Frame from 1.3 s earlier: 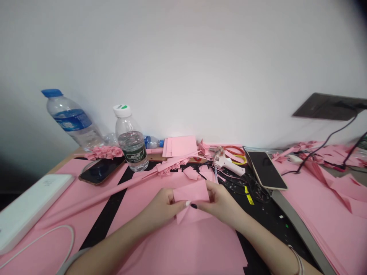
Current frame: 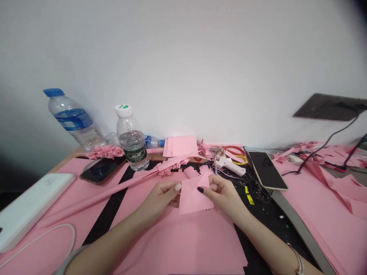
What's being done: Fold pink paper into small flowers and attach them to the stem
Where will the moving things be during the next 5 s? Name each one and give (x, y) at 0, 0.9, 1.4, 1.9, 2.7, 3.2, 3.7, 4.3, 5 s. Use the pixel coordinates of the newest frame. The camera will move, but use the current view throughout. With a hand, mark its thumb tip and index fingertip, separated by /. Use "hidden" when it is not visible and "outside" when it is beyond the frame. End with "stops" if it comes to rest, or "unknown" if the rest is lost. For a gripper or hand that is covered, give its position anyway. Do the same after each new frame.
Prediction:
pink paper square: (195, 194) (194, 194) (194, 194) (194, 194) (194, 195) (189, 197) (193, 179) (196, 195) (191, 202)
pink paper square: (194, 194) (192, 194) (193, 194) (193, 194) (192, 192) (186, 191) (173, 173) (179, 177) (179, 177)
left hand: (183, 184)/(179, 204) (179, 179)/(183, 185) (179, 179)/(182, 184) (178, 179)/(181, 182) (180, 182)/(183, 181) (192, 196)/(194, 196) (178, 180)/(174, 162) (183, 190)/(184, 180) (191, 199)/(186, 208)
right hand: (198, 187)/(207, 191) (196, 188)/(208, 192) (197, 188)/(208, 192) (198, 187)/(208, 192) (197, 187)/(208, 192) (197, 194)/(195, 172) (210, 179)/(210, 178) (203, 183)/(203, 182) (194, 197)/(195, 199)

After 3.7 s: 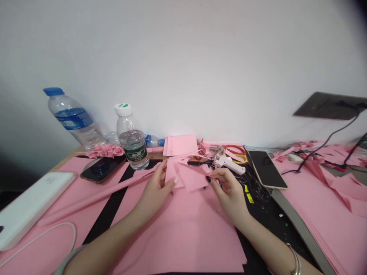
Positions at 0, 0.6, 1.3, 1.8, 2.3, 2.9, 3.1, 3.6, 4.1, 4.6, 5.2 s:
pink paper square: (193, 178) (196, 194) (191, 201) (191, 198) (191, 198) (191, 198) (193, 199) (191, 195) stops
left hand: (178, 179)/(174, 161) (183, 190)/(184, 179) (191, 198)/(186, 207) (191, 194)/(190, 199) (184, 193)/(191, 186) (182, 194)/(190, 191) (178, 188)/(187, 191) (190, 194)/(193, 185) stops
right hand: (210, 179)/(210, 177) (203, 183)/(203, 181) (194, 197)/(195, 198) (197, 191)/(196, 193) (198, 188)/(200, 196) (204, 191)/(196, 192) (207, 188)/(197, 194) (197, 192)/(192, 186) stops

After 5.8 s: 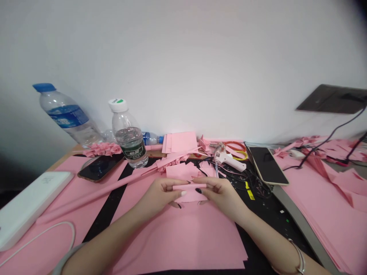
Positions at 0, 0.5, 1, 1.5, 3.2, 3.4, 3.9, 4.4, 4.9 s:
right hand: (199, 191)/(190, 185) (199, 192)/(189, 185) (199, 192)/(189, 184) (200, 192)/(191, 184) (200, 185)/(212, 195) (201, 185)/(208, 197) (202, 188)/(204, 199) (203, 182)/(205, 189) (202, 190)/(201, 189)

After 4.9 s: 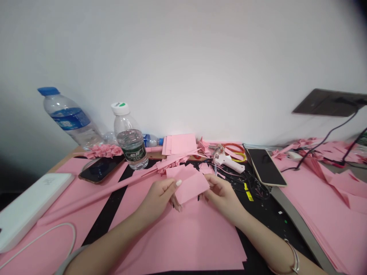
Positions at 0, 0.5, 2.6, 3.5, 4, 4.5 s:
pink paper square: (191, 187) (202, 194) (191, 197) (190, 192) (192, 195) (190, 191)
left hand: (183, 180)/(179, 199) (197, 211)/(199, 198) (181, 193)/(189, 191) (189, 191)/(191, 181) (191, 196)/(195, 186) (188, 190)/(190, 180)
right hand: (201, 191)/(200, 190) (204, 193)/(198, 184) (203, 188)/(199, 193) (196, 193)/(191, 184) (197, 196)/(196, 192) (196, 191)/(189, 180)

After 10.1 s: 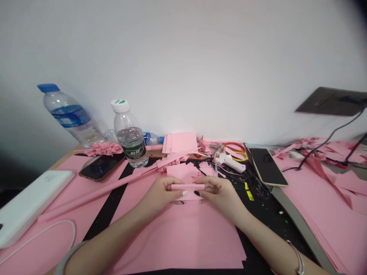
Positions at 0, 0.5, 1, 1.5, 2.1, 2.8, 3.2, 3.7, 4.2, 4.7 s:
pink paper square: (189, 190) (191, 198) (192, 199) (189, 190) (191, 193) (190, 195) (186, 190) stops
left hand: (189, 192)/(186, 190) (186, 201)/(192, 193) (185, 201)/(191, 190) (187, 192)/(186, 187) (184, 190)/(180, 199) (185, 187)/(184, 192) (183, 181)/(175, 191) (184, 179)/(180, 191) stops
right hand: (197, 193)/(194, 185) (195, 197)/(192, 203) (198, 193)/(206, 202) (201, 187)/(204, 194) (198, 191)/(200, 202) (202, 184)/(204, 196) (203, 188)/(198, 194) (201, 192)/(202, 199) (201, 195)/(206, 200) (201, 198)/(206, 202)

